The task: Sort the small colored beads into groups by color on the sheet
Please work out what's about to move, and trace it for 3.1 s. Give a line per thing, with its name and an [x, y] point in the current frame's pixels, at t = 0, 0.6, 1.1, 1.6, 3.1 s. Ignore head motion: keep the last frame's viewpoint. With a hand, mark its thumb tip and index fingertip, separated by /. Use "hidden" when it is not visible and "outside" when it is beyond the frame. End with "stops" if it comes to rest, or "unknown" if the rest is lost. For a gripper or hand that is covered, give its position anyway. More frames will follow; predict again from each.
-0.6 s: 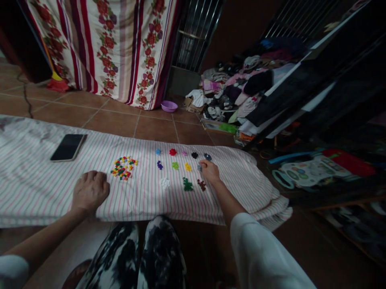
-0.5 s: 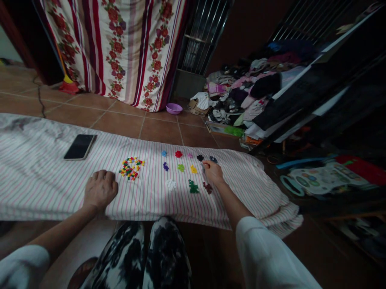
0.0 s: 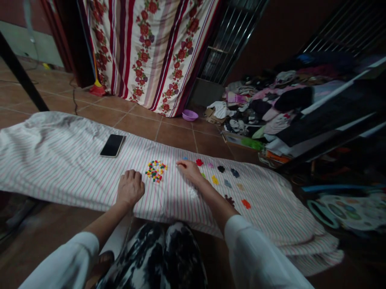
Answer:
small gray bead: hidden hidden [151, 163] [158, 164] [233, 185]
right hand: [180, 166]/[175, 165] [155, 162]/[151, 162] [154, 163]/[151, 163] [159, 166]/[156, 164] [233, 184]/[231, 182]

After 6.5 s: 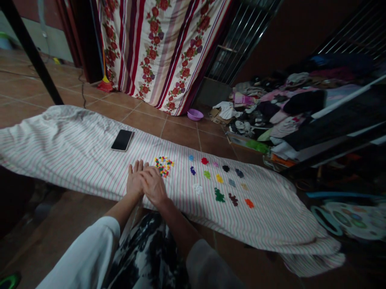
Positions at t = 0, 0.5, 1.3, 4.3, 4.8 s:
small beige bead: hidden [160, 171] [173, 171] [245, 181] hidden
right hand: [145, 175]/[142, 173] [159, 173]/[157, 170] [174, 171]/[174, 170] [243, 181]/[244, 176] [244, 181]/[244, 174]

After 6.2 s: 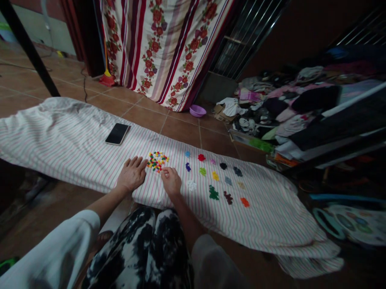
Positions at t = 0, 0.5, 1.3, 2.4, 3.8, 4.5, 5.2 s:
small beige bead: [162, 170] [164, 169] [167, 187] [251, 191] hidden hidden hidden
right hand: [163, 172]/[161, 171] [165, 173]/[164, 170] [168, 191]/[165, 187] [252, 193]/[250, 191] [253, 186]/[250, 182] [167, 166]/[162, 165] [157, 159]/[154, 161]

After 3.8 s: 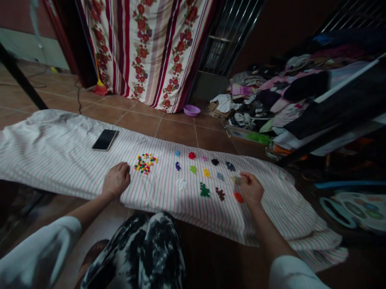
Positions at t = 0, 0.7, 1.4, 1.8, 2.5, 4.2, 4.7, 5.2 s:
small beige bead: hidden hidden [142, 160] [142, 161] [149, 175] [241, 179] [237, 179] hidden
left hand: [126, 173]/[128, 168] [126, 173]/[130, 168] [127, 173]/[130, 168] [127, 173]/[130, 168] [126, 173]/[129, 168] [139, 200]/[128, 189] unknown
right hand: [244, 178]/[240, 175] [153, 167]/[149, 166] [144, 161]/[142, 163] [144, 161]/[143, 163] [149, 178]/[148, 176] [243, 181]/[240, 178] [240, 181]/[236, 178] [243, 180]/[239, 175]

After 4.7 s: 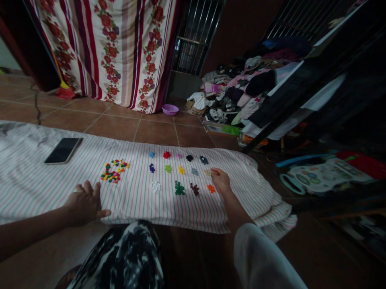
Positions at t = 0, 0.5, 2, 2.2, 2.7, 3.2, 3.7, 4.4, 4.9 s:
small white bead: hidden hidden hidden hidden hidden hidden [116, 160] [123, 164] [138, 172]
right hand: [213, 173]/[210, 171] [215, 172]/[213, 168] [124, 169]/[114, 164] [126, 170]/[115, 168] [128, 162]/[120, 162] [120, 159]/[115, 159] [119, 159]/[115, 160] [124, 165]/[121, 164] [140, 175]/[136, 173]

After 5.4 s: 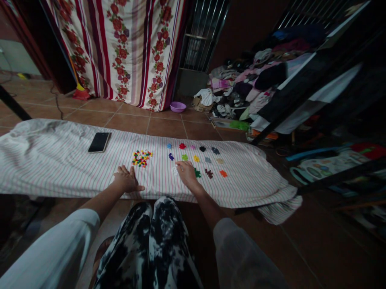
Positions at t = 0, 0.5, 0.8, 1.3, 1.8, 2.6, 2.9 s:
right hand: [178, 166]/[174, 165] [177, 170]/[172, 168] [174, 172]/[170, 168] [171, 169]/[169, 167] [150, 169]/[145, 169] stops

